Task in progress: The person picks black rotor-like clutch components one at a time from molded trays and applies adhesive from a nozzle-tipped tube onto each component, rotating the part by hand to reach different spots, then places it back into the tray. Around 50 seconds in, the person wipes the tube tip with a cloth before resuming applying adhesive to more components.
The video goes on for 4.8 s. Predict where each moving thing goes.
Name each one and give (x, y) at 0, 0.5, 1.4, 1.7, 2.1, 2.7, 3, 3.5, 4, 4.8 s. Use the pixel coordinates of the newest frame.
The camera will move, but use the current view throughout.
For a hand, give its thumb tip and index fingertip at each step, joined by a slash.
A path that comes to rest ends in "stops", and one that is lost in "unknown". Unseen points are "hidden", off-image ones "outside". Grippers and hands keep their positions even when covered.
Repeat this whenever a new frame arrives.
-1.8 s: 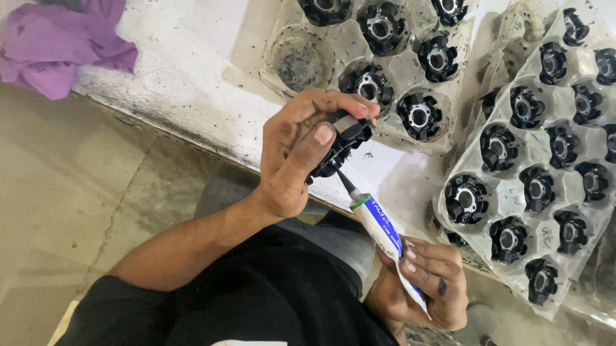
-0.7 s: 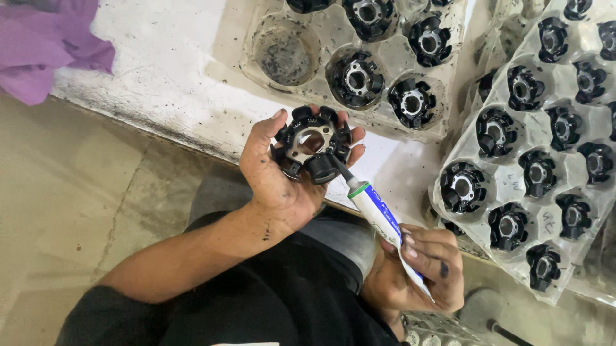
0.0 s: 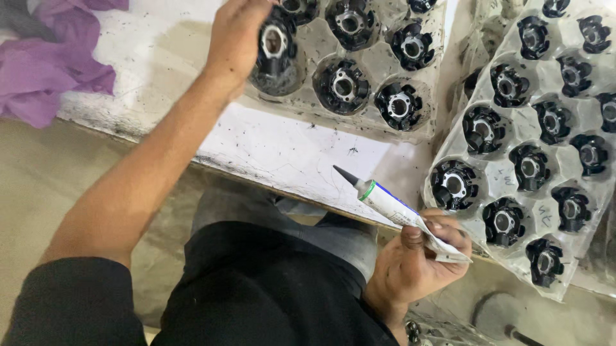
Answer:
white and blue adhesive tube: (397, 210) (404, 196) (394, 178) (386, 212) (374, 222) (377, 220) (409, 219) (396, 250) (383, 248) (387, 251)
black rotor with silver hub: (273, 44) (272, 66) stops
black rotor with silver hub: (295, 6) outside (281, 94) (298, 125) (309, 140) (310, 142) (301, 125) (313, 167) (313, 171) (317, 164)
left hand: (274, 2)/(281, 8) (309, 15)/(287, 6) (241, 68)/(286, 53) (256, 89)/(308, 89) (272, 103)/(320, 105) (276, 105)/(320, 108) (257, 93)/(308, 79) (305, 196)/(328, 133) (311, 191)/(331, 134) (306, 177)/(328, 130)
right hand: (411, 224)/(431, 232) (433, 206)/(440, 201) (416, 199)/(441, 200) (409, 240)/(428, 259) (372, 239)/(406, 267) (394, 229)/(422, 258) (430, 240)/(458, 259) (422, 273)/(452, 296) (407, 246)/(422, 273) (407, 262)/(420, 284)

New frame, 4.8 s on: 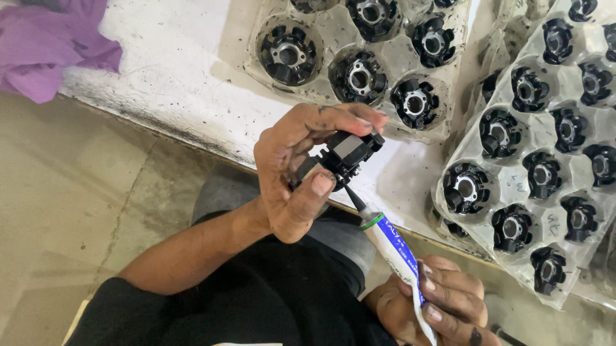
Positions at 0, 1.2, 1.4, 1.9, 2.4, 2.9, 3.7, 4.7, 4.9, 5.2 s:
white and blue adhesive tube: (395, 252) (431, 206) (423, 209) (432, 198) (421, 231) (396, 230) (398, 231) (424, 265) (422, 262) (420, 256)
black rotor with silver hub: (337, 161) (318, 3) outside stops
black rotor with silver hub: (372, 14) (372, 14) (379, 13) (407, 58) (341, 89) (361, 140) (361, 140) (375, 159) (372, 164) (371, 167)
right hand: (414, 265)/(427, 288) (459, 222)/(461, 213) (450, 220)/(452, 210) (449, 214)/(460, 209) (442, 259)/(457, 277) (402, 241)/(428, 275) (404, 244)/(437, 281) (448, 306)/(474, 322) (448, 298)/(475, 320) (452, 289)/(467, 313)

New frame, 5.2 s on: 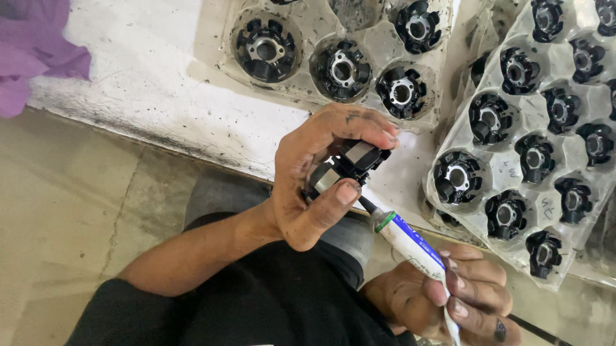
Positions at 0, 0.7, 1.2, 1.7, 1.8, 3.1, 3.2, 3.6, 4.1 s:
white and blue adhesive tube: (412, 250) (413, 253) (458, 235) (435, 199) (441, 199) (407, 239) (399, 240) (383, 241) (385, 241)
black rotor with silver hub: (346, 168) (346, 160) (333, 50) hidden hidden (360, 7) stops
black rotor with silver hub: (342, 70) (342, 70) (342, 70) (342, 70) (342, 70) (321, 143) (323, 151) (329, 165) (326, 161)
left hand: (352, 192)/(379, 141) (344, 171)/(369, 134) (311, 9)/(341, 12) unknown
right hand: (444, 282)/(461, 304) (439, 292)/(457, 314) (500, 267)/(502, 260) (463, 214)/(470, 205) (463, 218)/(477, 210) (438, 274)/(463, 292) (421, 288)/(457, 296) (393, 261)/(420, 290) (400, 268)/(427, 294)

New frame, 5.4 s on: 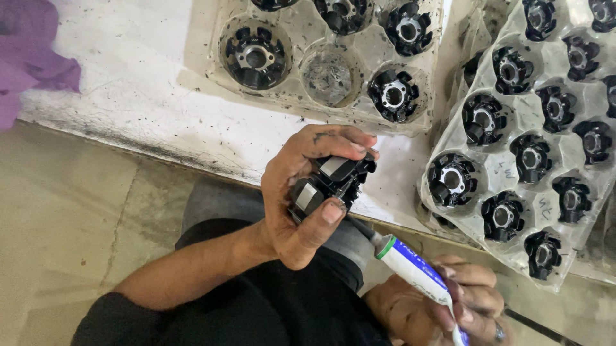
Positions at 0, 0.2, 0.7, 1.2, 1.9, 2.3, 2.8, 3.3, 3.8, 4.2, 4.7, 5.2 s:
white and blue adhesive tube: (416, 270) (415, 266) (412, 266) (412, 264) (452, 250) (457, 229) (482, 200) (492, 217) (436, 234) (406, 248) (397, 254) (398, 247)
black rotor with silver hub: (330, 185) (333, 192) (334, 194) (330, 184) (307, 79) (341, 82) (334, 75) stops
black rotor with silver hub: (394, 95) (394, 95) (394, 95) (394, 95) (394, 95) (394, 95) (393, 97) (399, 140) (329, 104) (334, 162) (337, 172) (336, 168)
left hand: (336, 206)/(350, 150) (345, 213)/(356, 156) (349, 212)/(358, 160) (339, 197)/(349, 152) (287, 48)/(306, 49) (346, 63)/(356, 55) (401, 135)/(384, 112) (398, 166)/(384, 141) (285, 103)/(345, 66) (305, 123)/(359, 126) (313, 136)/(364, 138) (312, 134)/(361, 136)
right hand: (446, 312)/(464, 307) (441, 296)/(462, 304) (440, 298)/(459, 312) (442, 292)/(462, 314) (487, 276)/(506, 270) (478, 249)/(500, 246) (496, 224)/(518, 229) (510, 240)/(530, 248) (474, 286)/(486, 291) (406, 332)/(459, 317) (411, 282)/(429, 309) (412, 277)/(426, 294)

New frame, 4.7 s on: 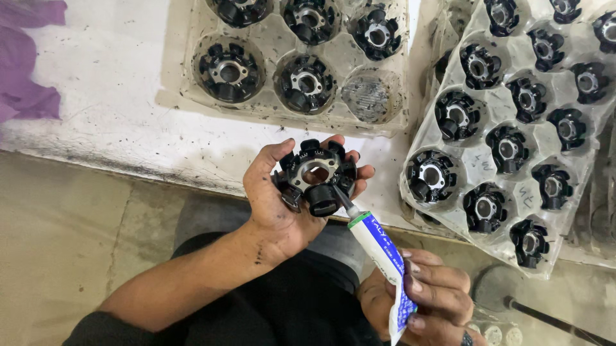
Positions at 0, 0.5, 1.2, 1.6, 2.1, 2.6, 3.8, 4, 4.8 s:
white and blue adhesive tube: (380, 252) (380, 245) (447, 183) (388, 165) (390, 170) (429, 192) (383, 266) (383, 265) (390, 267)
black rotor with silver hub: (315, 176) (314, 173) (310, 186) (331, 205) (333, 209) (299, 184) (308, 198) (310, 195) (306, 187)
left hand: (288, 143)/(339, 142) (287, 141)/(336, 140) (292, 161)/(333, 147) (326, 195)/(362, 161) (327, 193)/(360, 161) (306, 188)/(311, 149) (319, 217)/(329, 173) (320, 215)/(329, 172) (312, 202)/(320, 164)
right hand: (395, 279)/(414, 305) (395, 274)/(411, 290) (475, 206)/(483, 192) (430, 192)/(412, 163) (420, 190)/(404, 163) (452, 225)/(448, 199) (410, 302)/(439, 311) (416, 302)/(440, 310) (419, 299)/(441, 309)

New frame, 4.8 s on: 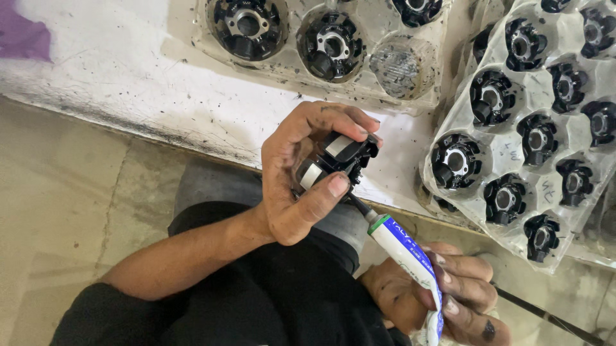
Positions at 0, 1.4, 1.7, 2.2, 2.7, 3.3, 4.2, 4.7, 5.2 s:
white and blue adhesive tube: (405, 253) (461, 219) (463, 200) (430, 216) (421, 241) (424, 255) (438, 252) (469, 208) (463, 178)
black rotor with silver hub: (334, 163) (403, 65) stops
black rotor with silver hub: (416, 5) outside (422, 84) (348, 83) (374, 153) (378, 164) (369, 158) outside outside
left hand: (339, 180)/(349, 138) (446, 16)/outside (437, 85)/(412, 77) (306, 36)/(364, 26) (362, 146)/(389, 128) (368, 157)/(394, 140) (346, 125)/(381, 116) outside (432, 12)/outside
right hand: (435, 288)/(455, 299) (487, 235)/(499, 232) (486, 222)/(489, 208) (456, 251)/(472, 260) (441, 276)/(471, 296) (443, 296)/(463, 309) (471, 294)/(492, 313) (502, 221)/(496, 209) (473, 188)/(492, 162)

